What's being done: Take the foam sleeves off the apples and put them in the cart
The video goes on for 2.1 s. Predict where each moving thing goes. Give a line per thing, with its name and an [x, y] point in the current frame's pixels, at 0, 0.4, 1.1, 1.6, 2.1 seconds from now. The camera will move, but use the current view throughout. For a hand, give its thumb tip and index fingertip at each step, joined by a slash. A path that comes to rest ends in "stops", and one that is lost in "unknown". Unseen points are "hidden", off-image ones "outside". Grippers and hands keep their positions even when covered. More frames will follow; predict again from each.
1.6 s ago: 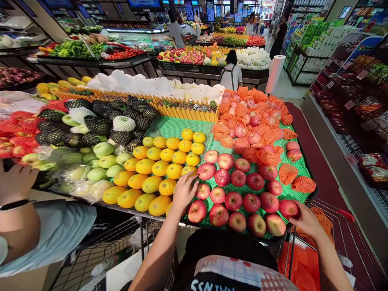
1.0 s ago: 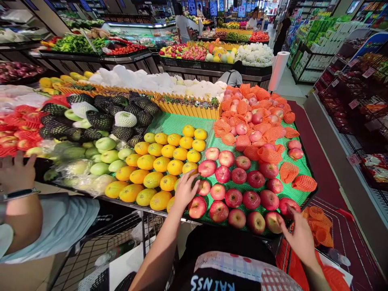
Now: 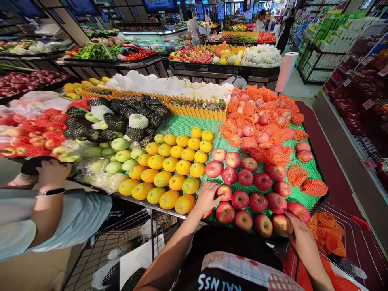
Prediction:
left hand: [223, 195]/[222, 186] [227, 199]/[226, 186] [231, 200]/[228, 189] [245, 210]/[242, 191] [228, 200]/[226, 196]
right hand: [288, 228]/[285, 214] [280, 227]/[274, 215] [266, 216]/[265, 203] [255, 205]/[263, 195] [249, 209]/[254, 201]

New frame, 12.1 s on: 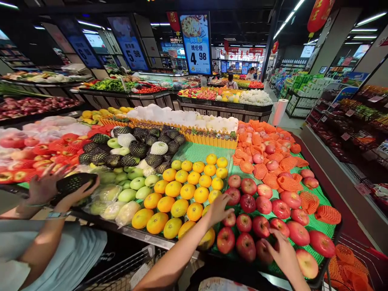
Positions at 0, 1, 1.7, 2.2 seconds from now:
left hand: [234, 215]/[234, 204] [247, 215]/[248, 195] [243, 214]/[246, 200] [238, 215]/[243, 203]

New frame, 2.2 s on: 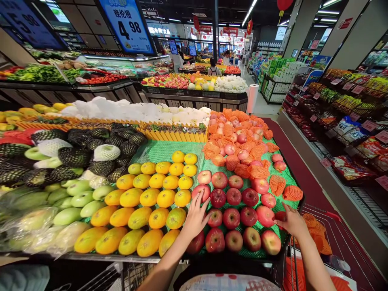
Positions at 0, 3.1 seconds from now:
large red apple: [281, 219] [266, 215]
left hand: [206, 212]/[211, 199] [190, 217]/[195, 208]
right hand: [277, 218]/[282, 202] [251, 165]/[262, 164]

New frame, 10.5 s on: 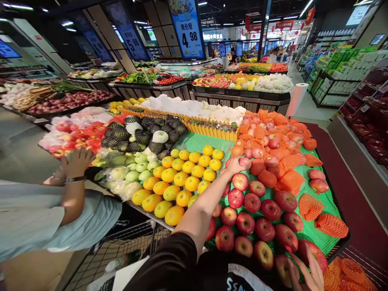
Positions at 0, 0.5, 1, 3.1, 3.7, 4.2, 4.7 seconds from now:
pink-red apple: [244, 162] [215, 219] stops
orange foam net sleeve: [267, 179] [267, 179] [267, 179] [279, 199] [251, 237] [260, 248] [263, 263]
red-yellow apple: hidden hidden hidden [279, 199] [251, 239] [259, 249] [263, 253]
left hand: [249, 167]/[245, 161] [216, 231]/[219, 213] [218, 237]/[223, 208] [234, 215]/[235, 209] [246, 235]/[249, 219] [254, 254]/[253, 231] [244, 238]/[243, 238]
right hand: [291, 265]/[288, 257] [284, 270]/[282, 260] [281, 283]/[279, 274] [274, 198]/[274, 192] [260, 255]/[260, 246] [250, 259]/[264, 234] unknown

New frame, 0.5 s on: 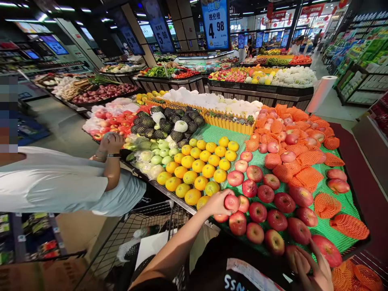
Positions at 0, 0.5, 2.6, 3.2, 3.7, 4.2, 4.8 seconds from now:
orange foam net sleeve: [283, 173] [283, 173] [297, 190] [267, 220] [274, 232] [279, 242] [258, 203]
red-yellow apple: hidden hidden [297, 190] [267, 221] [274, 233] [278, 236] [283, 240]
left hand: [232, 214]/[235, 198] [233, 219]/[238, 195] [251, 199]/[251, 195] [263, 218]/[265, 206] [270, 234]/[268, 216] [262, 218]/[260, 220] [244, 193]/[240, 194]
right hand: [296, 257]/[294, 249] [292, 268]/[290, 260] [292, 189]/[291, 184] [277, 234]/[277, 227] [264, 240]/[278, 222] unknown

